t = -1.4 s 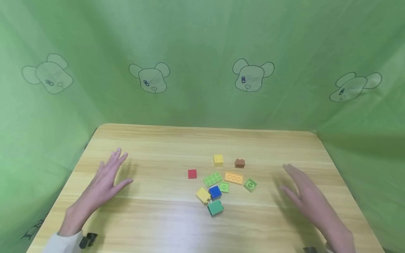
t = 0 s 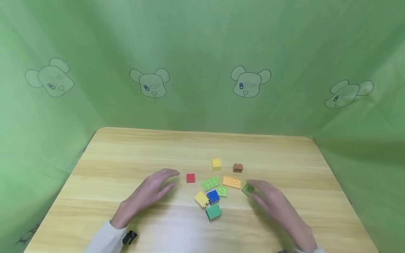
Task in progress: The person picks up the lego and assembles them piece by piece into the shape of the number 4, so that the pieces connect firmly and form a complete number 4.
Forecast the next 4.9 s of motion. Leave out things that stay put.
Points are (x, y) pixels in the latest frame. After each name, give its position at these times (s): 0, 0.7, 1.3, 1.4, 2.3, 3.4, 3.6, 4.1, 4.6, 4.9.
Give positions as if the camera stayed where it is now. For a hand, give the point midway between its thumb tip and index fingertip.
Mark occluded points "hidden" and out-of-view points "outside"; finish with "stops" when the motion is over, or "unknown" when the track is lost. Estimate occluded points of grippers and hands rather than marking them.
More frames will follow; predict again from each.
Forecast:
left hand: (187, 178) (204, 180) (214, 182) (215, 183) (219, 186) (216, 182) (216, 183) (216, 178) stops
right hand: (259, 186) (250, 185) (246, 184) (245, 184) (244, 183) (242, 185) (242, 184) (243, 178) stops

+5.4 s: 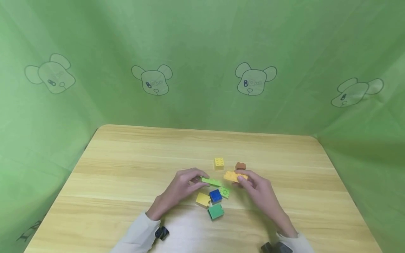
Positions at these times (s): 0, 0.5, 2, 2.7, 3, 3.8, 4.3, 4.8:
long orange lego plate: (235, 177) (228, 180) (225, 183) (227, 183) (227, 182) (222, 179) (220, 178) hidden
left hand: (218, 181) (221, 184) (227, 183) (225, 180) (228, 182) (225, 182) (223, 181) unknown
right hand: (246, 175) (240, 176) (230, 185) (236, 182) (236, 182) (238, 182) (239, 186) (236, 189)

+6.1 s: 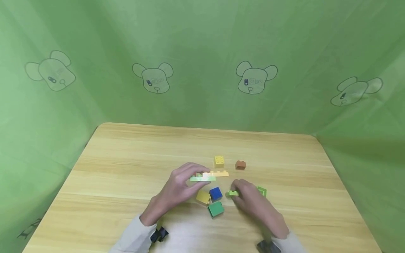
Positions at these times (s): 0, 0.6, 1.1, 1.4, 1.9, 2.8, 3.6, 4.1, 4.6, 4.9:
small lime green lego plate: (232, 193) (232, 182) (230, 182) (230, 181) (229, 183) (223, 186) (224, 185) (228, 184) stops
left hand: (218, 177) (218, 175) (219, 175) (220, 175) (224, 178) (228, 182) (228, 180) (222, 177) (222, 177) (218, 176)
right hand: (241, 193) (240, 182) (240, 181) (240, 181) (239, 178) (233, 181) stops

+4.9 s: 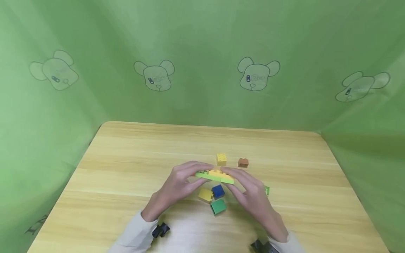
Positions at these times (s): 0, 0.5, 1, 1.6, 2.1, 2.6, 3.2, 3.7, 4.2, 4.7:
long lime green lego plate: (208, 176) (221, 171) (223, 170) (223, 169) (224, 168) (224, 168) (224, 169) (224, 170) (221, 172) (219, 174)
long orange lego plate: (219, 174) (232, 170) (234, 169) (234, 168) (236, 167) (235, 167) (235, 168) (235, 169) (232, 171) (230, 172)
small lime green lego plate: (228, 181) (241, 177) (242, 177) (242, 175) (243, 175) (242, 175) (242, 175) (243, 175) (241, 177) (239, 178)
red lego plate: (197, 171) (197, 171) (195, 171) (195, 174) (196, 172) (196, 173) (200, 166) (201, 161) (202, 159) (207, 161)
left hand: (220, 174) (212, 171) (208, 171) (207, 175) (205, 174) (206, 175) (211, 169) (211, 162) (212, 159) (216, 160)
right hand: (233, 176) (245, 172) (248, 173) (248, 172) (248, 171) (247, 171) (247, 170) (248, 171) (245, 173) (244, 174)

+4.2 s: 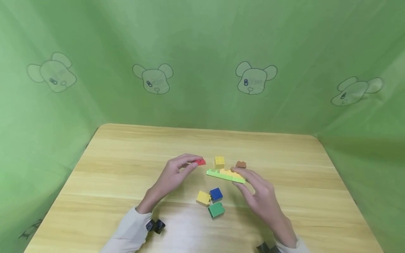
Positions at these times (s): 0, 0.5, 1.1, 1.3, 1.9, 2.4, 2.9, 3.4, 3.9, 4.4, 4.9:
long lime green lego plate: (219, 175) (217, 176) (217, 178) (216, 179) (214, 181) (214, 182) (212, 183) (206, 182) (210, 183) (209, 183) (203, 180)
long orange lego plate: (230, 174) (228, 174) (227, 176) (227, 176) (225, 179) (226, 181) (224, 182) (219, 180) (223, 179) (222, 180) (216, 174)
small lime green lego plate: (239, 180) (236, 181) (236, 182) (236, 182) (234, 185) (234, 188) (233, 188) (226, 186) (230, 186) (229, 187) (223, 181)
red lego plate: (201, 162) (205, 164) (210, 170) (209, 171) (207, 173) (208, 174) (206, 177) (200, 176) (203, 176) (203, 177) (196, 173)
left hand: (210, 161) (214, 163) (219, 170) (221, 176) (220, 177) (221, 178) (219, 181) (219, 180) (223, 180) (222, 179) (216, 175)
right hand: (243, 176) (241, 177) (240, 178) (240, 179) (239, 180) (239, 184) (237, 184) (237, 183) (241, 181) (239, 182) (238, 179)

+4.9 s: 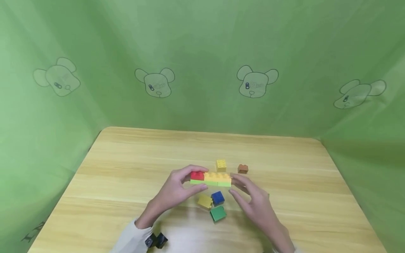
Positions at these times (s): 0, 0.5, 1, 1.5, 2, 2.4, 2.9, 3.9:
long lime green lego plate: (204, 183) (204, 183) (202, 182) (199, 179) (206, 185) (210, 186) (215, 188) hidden
long orange lego plate: (218, 177) (218, 178) (214, 175) (208, 169) (214, 176) (215, 177) (216, 181) (218, 181)
small lime green lego plate: (224, 184) (225, 185) (222, 180) (216, 172) (222, 180) (223, 181) (223, 187) (224, 186)
red lego plate: (197, 176) (197, 176) (194, 175) (189, 176) (196, 181) (198, 182) (198, 184) (200, 187)
blue lego brick: (218, 198) (218, 198) (218, 199) (219, 198) (223, 190) (225, 191) (225, 195) (226, 195)
left hand: (217, 178) (217, 179) (214, 177) (214, 171) (220, 177) (223, 179) (226, 182) (229, 183)
right hand: (240, 182) (233, 196) (228, 195) (228, 195) (232, 186) (236, 181) stops

